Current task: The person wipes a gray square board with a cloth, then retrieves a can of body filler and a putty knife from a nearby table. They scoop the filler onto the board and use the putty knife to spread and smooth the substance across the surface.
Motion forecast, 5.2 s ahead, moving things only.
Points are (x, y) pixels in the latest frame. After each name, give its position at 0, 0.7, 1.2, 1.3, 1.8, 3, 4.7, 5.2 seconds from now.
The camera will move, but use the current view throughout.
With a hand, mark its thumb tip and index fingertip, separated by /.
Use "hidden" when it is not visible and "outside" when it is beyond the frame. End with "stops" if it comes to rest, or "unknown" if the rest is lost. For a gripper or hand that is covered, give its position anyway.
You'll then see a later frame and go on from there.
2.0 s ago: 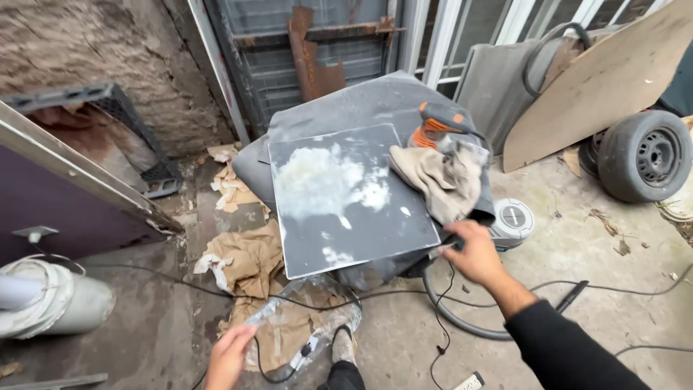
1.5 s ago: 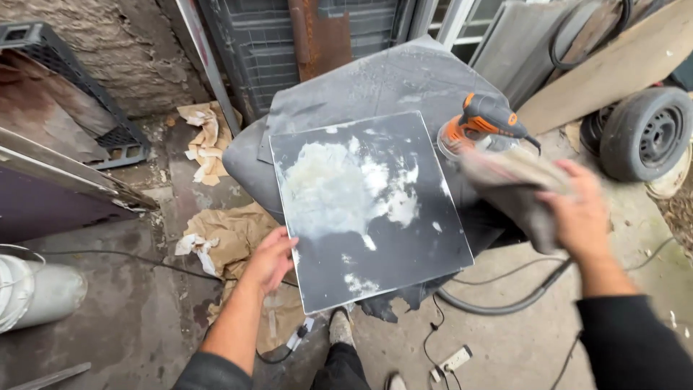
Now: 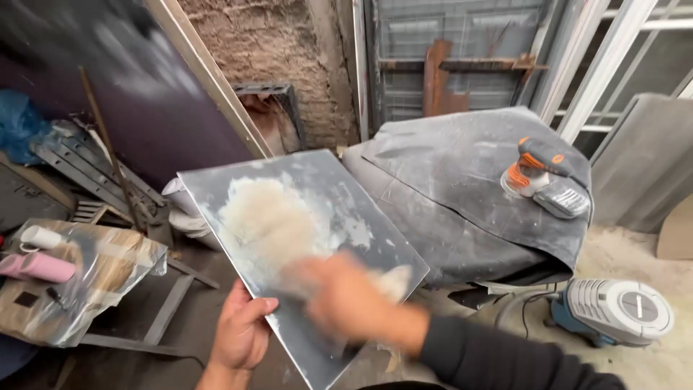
gray square board with white patches: (301, 251) (161, 282) (180, 296) (177, 304) (176, 263) (187, 243) (403, 188) (403, 188)
beige cloth rag: (298, 244) (184, 309) (125, 299) (201, 258) (75, 382) (419, 257) (500, 135) (413, 134)
left hand: (266, 295)/(267, 264) (145, 325)/(158, 286) (159, 334)/(167, 296) (148, 345)/(160, 301) (154, 303)/(166, 270) (128, 317)/(136, 278) unknown
right hand: (324, 282)/(306, 252) (268, 316)/(243, 295) (209, 320)/(185, 294) (247, 275)/(234, 252) (204, 387)/(161, 352) (441, 251)/(445, 243) (539, 147)/(542, 126) (348, 216)/(342, 214)

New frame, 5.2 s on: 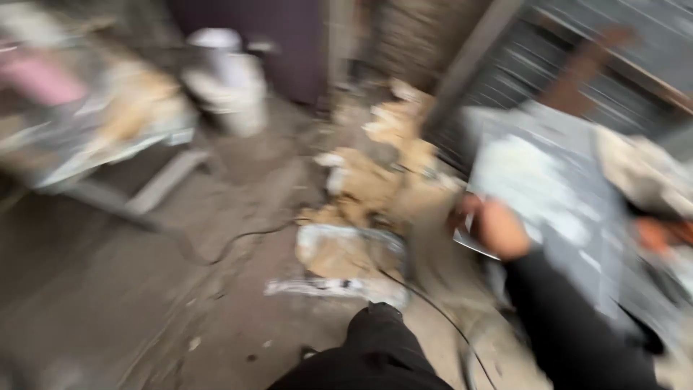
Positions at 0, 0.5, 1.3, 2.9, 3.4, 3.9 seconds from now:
right hand: (477, 218)/(467, 212) (213, 266)/(226, 252) outside unknown

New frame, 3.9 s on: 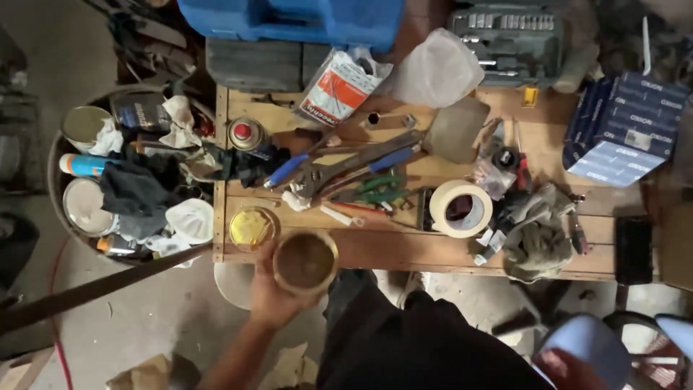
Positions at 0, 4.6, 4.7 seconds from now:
right hand: (534, 389)/outside outside unknown

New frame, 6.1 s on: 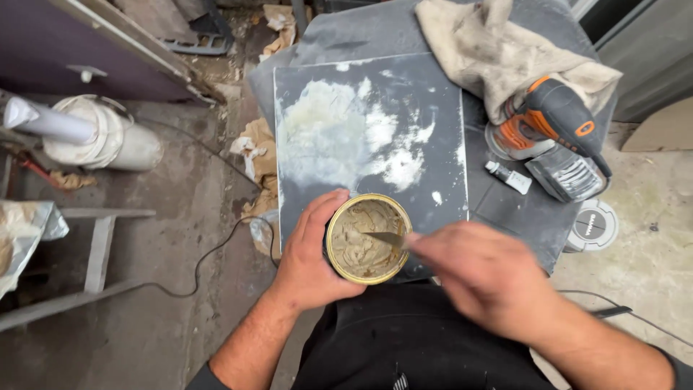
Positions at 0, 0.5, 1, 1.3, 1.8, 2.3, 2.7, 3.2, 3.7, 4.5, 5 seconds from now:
blue and white can of body filler: (368, 238) (357, 241) (352, 236) (351, 237) (344, 233) (340, 233) (336, 228) (337, 225) (329, 220) (327, 219) (311, 217)
flat metal putty knife: (390, 239) (342, 244) (333, 238) (329, 236) (328, 245) (348, 216) (334, 245) (326, 219) (345, 198) (330, 191) (333, 232)
left hand: (369, 277)/(343, 198) (361, 274)/(334, 198) (358, 274)/(330, 193) (355, 277)/(328, 194) (350, 268)/(319, 191) (350, 270)/(316, 190) (345, 267)/(303, 187) (343, 265)/(303, 180) (341, 269)/(297, 163) (333, 266)/(297, 167) (326, 239)/(281, 205)
right hand: (440, 263)/(419, 238) (377, 286)/(349, 256) (375, 276)/(342, 244) (361, 278)/(333, 245) (364, 297)/(342, 269) (382, 260)/(352, 236) (371, 272)/(348, 251) (360, 258)/(341, 240) (380, 234)/(365, 218) (362, 231)/(345, 210) (354, 254)/(351, 240)

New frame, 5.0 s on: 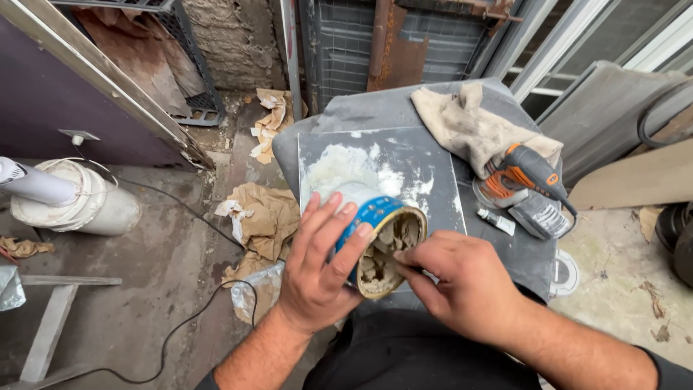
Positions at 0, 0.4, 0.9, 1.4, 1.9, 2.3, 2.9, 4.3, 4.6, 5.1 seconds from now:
blue and white can of body filler: (379, 241) (383, 237) (369, 228) (371, 238) (379, 234) (373, 227) (346, 208) (371, 230) (353, 214) (359, 211)
flat metal putty knife: (390, 256) (379, 282) (405, 246) (417, 248) (394, 265) (383, 264) (414, 226) (385, 260) (408, 232) (397, 236)
left hand: (381, 263)/(369, 226) (394, 264)/(369, 227) (385, 258)/(360, 227) (381, 264)/(342, 217) (382, 256)/(369, 235) (382, 251)/(360, 236) (364, 233)/(343, 201) (380, 256)/(356, 232) (366, 241)/(341, 213) (366, 239)/(352, 220)
right hand: (408, 273)/(406, 260) (404, 302)/(398, 287) (429, 247)/(423, 244) (444, 251)/(443, 244) (399, 275)/(400, 264) (391, 273)/(387, 268) (433, 233)/(423, 232) (392, 265)/(385, 256) (425, 240)/(419, 233) (403, 247)/(406, 240)

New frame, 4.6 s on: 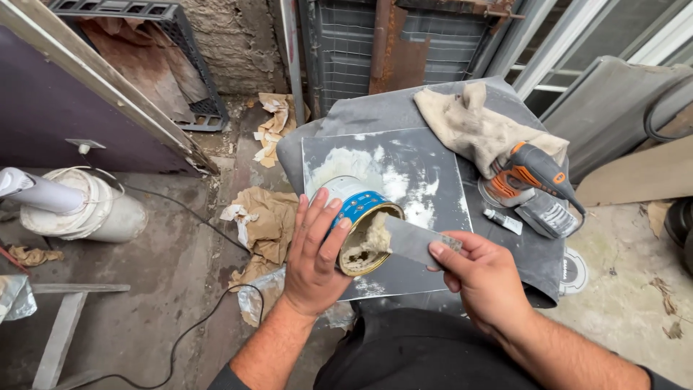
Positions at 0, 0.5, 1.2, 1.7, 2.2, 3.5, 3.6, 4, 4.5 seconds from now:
blue and white can of body filler: (360, 225) (366, 222) (362, 211) (358, 229) (343, 227) (344, 220) (343, 221) (354, 224) (338, 212)
flat metal putty knife: (416, 242) (404, 246) (387, 237) (394, 253) (414, 234) (397, 234) (402, 232) (379, 255) (405, 233)
left hand: (374, 252)/(348, 226) (374, 250)/(360, 233) (369, 234)/(350, 221) (375, 259)/(324, 211) (367, 256)/(312, 210) (359, 243)/(344, 222) (356, 242)/(339, 219) (361, 244)/(348, 229) (355, 231)/(324, 205)
right hand: (433, 249)/(427, 242) (411, 257)/(414, 249) (409, 247)/(397, 247) (421, 250)/(419, 244) (432, 246)/(432, 237) (416, 233)/(408, 229) (420, 232)/(415, 225) (390, 256)/(386, 248) (427, 239)/(416, 239)

